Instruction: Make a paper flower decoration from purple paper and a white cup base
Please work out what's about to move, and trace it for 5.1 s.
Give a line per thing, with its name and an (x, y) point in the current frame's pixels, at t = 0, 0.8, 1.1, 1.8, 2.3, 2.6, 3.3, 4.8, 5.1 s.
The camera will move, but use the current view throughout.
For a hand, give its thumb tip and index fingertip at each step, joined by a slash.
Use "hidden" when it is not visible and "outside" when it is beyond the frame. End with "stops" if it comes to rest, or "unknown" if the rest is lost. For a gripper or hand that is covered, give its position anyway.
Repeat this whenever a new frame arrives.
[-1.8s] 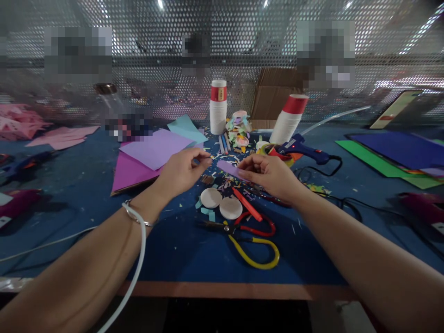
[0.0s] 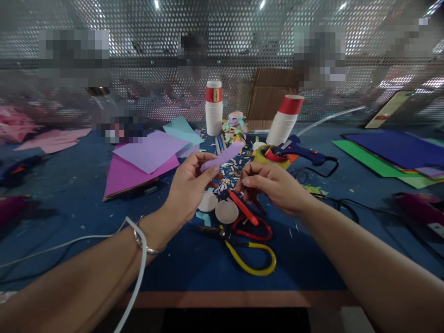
pointed purple paper petal: (234, 150) (239, 160) (236, 160) (236, 159) (237, 161) (238, 161) (238, 163) (239, 180) (238, 179)
rounded purple paper strip: (212, 163) (219, 171) (218, 172) (219, 171) (219, 173) (219, 175) (222, 177) hidden hidden
dark-handled scissors: (250, 191) (243, 185) (242, 185) (242, 186) (241, 187) (240, 186) (239, 187) (255, 190) hidden
left hand: (222, 166)/(214, 159) (231, 174)/(223, 170) (228, 174)/(221, 170) (231, 173)/(221, 170) (232, 174)/(222, 172) (232, 175)/(222, 172) (234, 180)/(223, 176) (199, 184)/(202, 173) (200, 187)/(202, 180)
right hand: (239, 181)/(246, 186) (238, 178)/(238, 169) (236, 173)/(236, 167) (232, 171)/(232, 172) (226, 181)/(230, 177) (230, 174)/(234, 178) (229, 174)/(238, 182) (246, 200)/(251, 195) (240, 183)/(245, 183)

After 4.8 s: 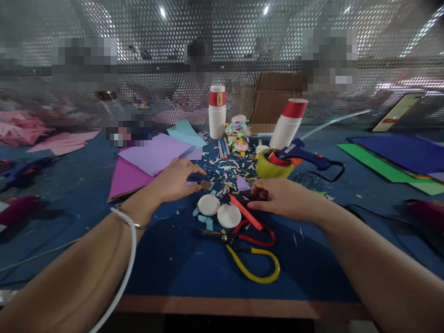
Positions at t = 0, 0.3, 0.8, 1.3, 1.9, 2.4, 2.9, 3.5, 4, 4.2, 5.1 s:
pointed purple paper petal: (242, 183) (241, 183) (239, 181) (239, 181) (240, 175) (241, 167) stops
small brown cardboard piece: (206, 185) (204, 184) (211, 175) (220, 173) (224, 175) (229, 178) (233, 183) (235, 183) stops
left hand: (202, 187)/(205, 176) (203, 190)/(206, 183) (212, 184)/(211, 176) (224, 182)/(222, 176) (229, 184)/(225, 178) (236, 187)/(233, 179) (243, 191)/(233, 179) (245, 192)/(233, 179) (246, 189)/(233, 179) (247, 190)/(233, 179) (247, 189)/(230, 184)
right hand: (249, 204)/(255, 199) (243, 186)/(249, 186) (240, 187)/(243, 186) (239, 185)/(241, 182) (238, 175)/(240, 174) (237, 170)/(243, 174) (237, 169)/(243, 172) (237, 169)/(245, 172) (236, 168)/(244, 171) (236, 170)/(244, 171) (233, 173)/(242, 173)

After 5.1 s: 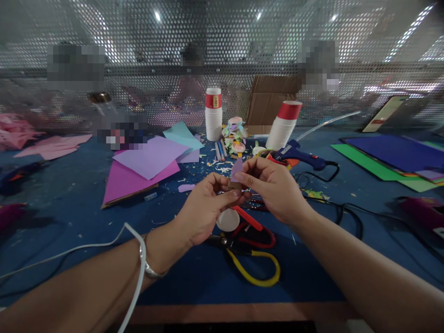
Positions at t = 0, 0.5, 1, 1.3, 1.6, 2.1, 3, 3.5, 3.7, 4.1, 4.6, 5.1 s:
pointed purple paper petal: (237, 169) (237, 169) (238, 169) (237, 168) (236, 168) (237, 172) (242, 178) (237, 182) (237, 178) (221, 178) (172, 220) (172, 220)
small brown cardboard piece: (235, 185) (235, 184) (235, 185) hidden hidden hidden (228, 175) (223, 174) (225, 169) (212, 162) (181, 205) (181, 205)
left hand: (246, 191)/(229, 186) (244, 191)/(226, 186) (244, 190)/(233, 184) (241, 179)/(232, 184) (239, 176)/(231, 184) (239, 183)/(230, 188) (228, 180)/(228, 174) (225, 181)/(227, 162) (227, 181)/(222, 173) (216, 168)/(214, 168) (180, 194)/(180, 189) (186, 194)/(188, 184)
right hand: (231, 176)/(240, 175) (233, 174)/(242, 176) (234, 173)/(240, 176) (234, 175)/(239, 178) (233, 178)/(239, 181) (231, 186)/(239, 188) (240, 174)/(240, 177) (238, 184)/(250, 195) (238, 179)/(250, 192) (233, 184)/(243, 195) (246, 179)/(250, 186) (250, 177)/(255, 184)

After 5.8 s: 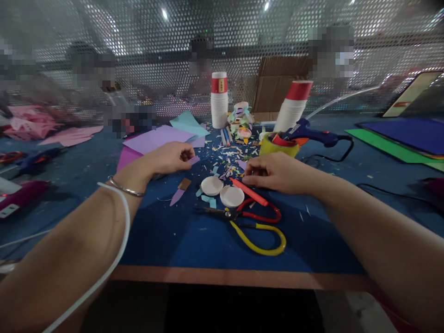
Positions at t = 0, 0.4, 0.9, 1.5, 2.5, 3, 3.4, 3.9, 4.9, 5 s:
rounded purple paper strip: (194, 160) (208, 156) (222, 233) (222, 243) (225, 230) (233, 222) stops
orange-red marker: (250, 192) (256, 193) (249, 202) (252, 161) (264, 149) (266, 147) (272, 187) (260, 211) (253, 210) (253, 210)
yellow-handled scissors: (241, 225) (241, 225) (241, 225) (250, 231) (240, 195) (233, 193) stops
red-handled scissors: (257, 210) (257, 210) (257, 210) (262, 210) (244, 179) stops
white paper cup base: (232, 195) (232, 195) (232, 195) (254, 174) (250, 164) stops
white paper cup base: (212, 186) (212, 186) (210, 183) (208, 179) (209, 167) stops
left hand: (192, 168)/(193, 163) (206, 156)/(204, 153) (227, 224)/(233, 227) (249, 230)/(250, 218) (224, 234)/(227, 222) (241, 208)/(239, 210) (259, 280)/(258, 239) (245, 274)/(257, 246) unknown
right hand: (244, 180)/(250, 182) (246, 188)/(236, 186) (252, 193)/(242, 196) (259, 168)/(255, 161) (254, 159)/(255, 157) (255, 159)/(255, 157) (250, 188)/(253, 192) (242, 210)/(244, 217) (237, 206)/(237, 215) (237, 206)/(237, 215)

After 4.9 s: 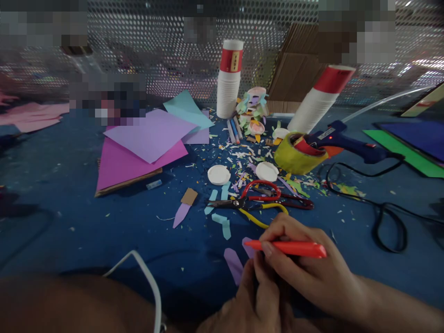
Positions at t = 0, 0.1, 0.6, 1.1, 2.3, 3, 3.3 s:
orange-red marker: (286, 248) (286, 248) (288, 248) (291, 252) (294, 254) (291, 257) (291, 257)
right hand: (266, 241)/(265, 253) (265, 241)/(265, 253) (268, 242)/(269, 254) (271, 239)/(271, 255) (273, 242)/(270, 256) (269, 245)/(269, 261) (269, 244)/(268, 261)

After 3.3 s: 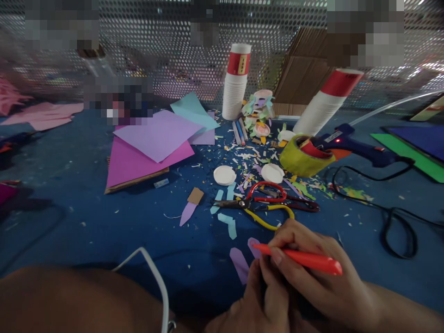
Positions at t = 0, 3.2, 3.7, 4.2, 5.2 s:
orange-red marker: (298, 258) (286, 279) (286, 277) (286, 284) (283, 280)
right hand: (276, 245)/(275, 261) (266, 269)/(264, 282) (270, 264)/(266, 274) (267, 275)/(258, 281) (264, 274)/(260, 283)

